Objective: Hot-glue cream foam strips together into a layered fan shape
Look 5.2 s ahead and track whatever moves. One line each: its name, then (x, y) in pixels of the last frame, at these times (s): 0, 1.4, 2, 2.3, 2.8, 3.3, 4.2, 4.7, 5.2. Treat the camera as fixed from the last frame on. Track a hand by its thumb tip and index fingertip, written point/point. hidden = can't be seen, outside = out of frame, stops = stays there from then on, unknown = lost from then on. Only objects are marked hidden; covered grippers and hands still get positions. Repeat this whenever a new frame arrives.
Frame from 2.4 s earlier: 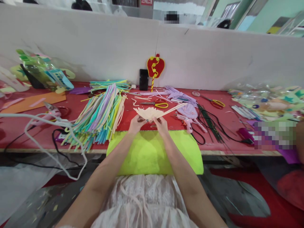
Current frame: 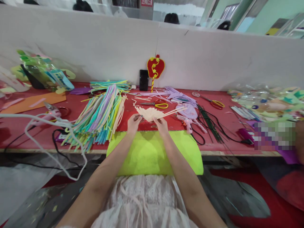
cream fan-shaped piece of strips: (150, 114) (149, 115) (150, 115) (149, 116) (149, 116) (148, 116) (146, 122) (149, 123) (149, 123)
V-bent cream strip: (159, 118) (159, 118) (159, 118) (159, 119) (158, 119) (158, 119) (156, 123) stops
left hand: (142, 116)/(141, 115) (135, 113)/(134, 114) (138, 114)/(136, 113) (137, 114)/(136, 114) (137, 114)/(136, 113) (139, 114)/(138, 115) (133, 121)/(130, 116) (145, 129)/(147, 127) (145, 127)/(146, 126)
right hand: (154, 118)/(153, 118) (153, 119)/(153, 119) (153, 119)/(153, 119) (153, 119)/(152, 119) (152, 119)/(152, 119) (152, 119)/(152, 120) (154, 119)/(155, 122) (161, 118)/(164, 122) (187, 123)/(191, 125)

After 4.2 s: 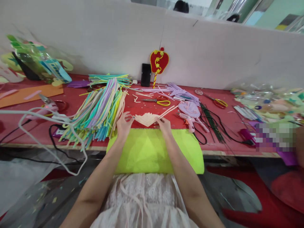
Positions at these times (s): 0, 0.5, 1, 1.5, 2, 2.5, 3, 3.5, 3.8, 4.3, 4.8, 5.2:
pink hot glue gun: (190, 121) (190, 121) (191, 121) (192, 120) (194, 114) (194, 117) (192, 115) stops
left hand: (134, 118)/(131, 112) (146, 126)/(148, 125) (146, 125)/(148, 124) (147, 127)/(148, 123) (147, 126)/(148, 121) (148, 125)/(148, 122) (149, 127)/(150, 122) (147, 124)/(149, 119) (152, 121)/(152, 121) (153, 118)/(155, 118) (152, 117)/(154, 117) (151, 114)/(153, 115)
right hand: (156, 117)/(157, 120) (164, 116)/(166, 120) (190, 121)/(194, 124) (193, 122)/(194, 124) (195, 119)/(197, 119) (186, 118)/(196, 118) (186, 119)/(196, 118) (182, 121)/(191, 121) (184, 120)/(193, 121) (182, 120)/(191, 122) (184, 118)/(190, 121) (183, 119)/(193, 122)

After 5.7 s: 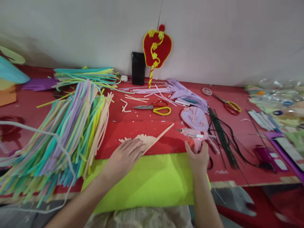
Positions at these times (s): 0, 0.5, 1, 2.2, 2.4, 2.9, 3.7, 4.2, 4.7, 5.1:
cream fan-shaped piece of strips: (145, 141) (145, 141) (145, 141) (140, 133) stops
pink hot glue gun: (196, 136) (186, 143) (187, 141) (186, 137) (185, 137) (176, 132) stops
V-bent cream strip: (155, 142) (155, 142) (155, 142) (152, 132) stops
left hand: (139, 154)/(145, 147) (139, 171)/(142, 156) (130, 157)/(144, 148) (135, 125)/(136, 123) (135, 135)/(138, 130) (140, 145)/(138, 138) (142, 173)/(149, 165) (138, 142)/(137, 136) stops
right hand: (185, 142)/(198, 141) (176, 150)/(189, 147) (177, 150)/(189, 146) (177, 146)/(187, 145) (176, 145)/(186, 144) (168, 140)/(178, 138) (169, 139)/(178, 139) (169, 140)/(179, 138) (168, 139)/(178, 140) (170, 139)/(178, 141)

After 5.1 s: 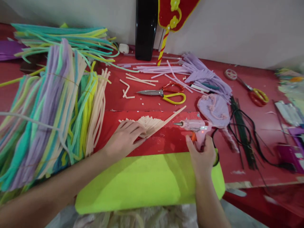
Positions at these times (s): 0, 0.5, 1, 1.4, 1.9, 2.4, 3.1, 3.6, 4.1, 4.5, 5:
pink hot glue gun: (198, 127) (178, 110) (176, 111) (177, 116) (175, 129) (175, 131) (186, 128) (187, 127) (185, 126) (175, 129) (174, 128)
V-bent cream strip: (161, 127) (161, 127) (161, 127) (160, 131) (153, 137) (152, 136) (157, 130) (157, 130) (160, 129) stops
left hand: (144, 137)/(144, 135) (145, 137)/(146, 133) (145, 138)/(146, 133) (145, 137)/(146, 133) (142, 137)/(147, 133) (143, 138)/(146, 133) (143, 137)/(146, 134) (141, 132)/(145, 130) (139, 131)/(146, 128) (142, 130)/(144, 127) (144, 134)/(145, 128)
right hand: (186, 136)/(196, 139) (173, 122)/(181, 124) (170, 122)/(177, 123) (171, 127)/(179, 123) (173, 140)/(181, 131) (173, 141)/(181, 133) (179, 138)/(189, 132) (180, 138)/(191, 131) (178, 138)/(189, 131) (174, 139)/(181, 130) (173, 139)/(181, 130)

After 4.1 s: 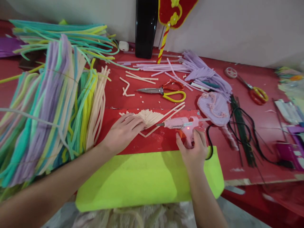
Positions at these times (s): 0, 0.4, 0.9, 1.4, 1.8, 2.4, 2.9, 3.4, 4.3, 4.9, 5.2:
pink hot glue gun: (184, 124) (174, 126) (174, 126) (179, 125) (182, 124) (185, 124) (187, 123) (189, 122) (191, 121) (219, 128) (217, 128)
left hand: (139, 128)/(145, 126) (142, 128)/(144, 125) (144, 131)/(145, 125) (146, 136)/(144, 125) (148, 140)/(144, 125) (148, 137)/(144, 125) (148, 136)/(144, 125) (148, 136)/(144, 124) (148, 137)/(145, 125) (147, 137)/(145, 125) (145, 134)/(144, 125)
right hand: (178, 135)/(189, 128) (173, 136)/(181, 128) (173, 136)/(180, 128) (177, 136)/(185, 128) (179, 136)/(187, 128) (181, 136)/(189, 128) (183, 135)/(192, 127) (185, 135)/(194, 128) (186, 132)/(197, 126) (209, 130)/(228, 131) (182, 122)/(180, 117)

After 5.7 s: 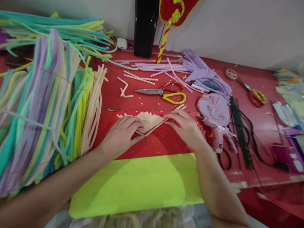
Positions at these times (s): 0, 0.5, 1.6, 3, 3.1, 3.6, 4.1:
right hand: (168, 121)/(164, 117) (169, 122)/(164, 119) (169, 136)/(164, 125) (168, 130)/(163, 119) (168, 130)/(164, 119) (169, 129)/(164, 120) (167, 121)/(163, 119)

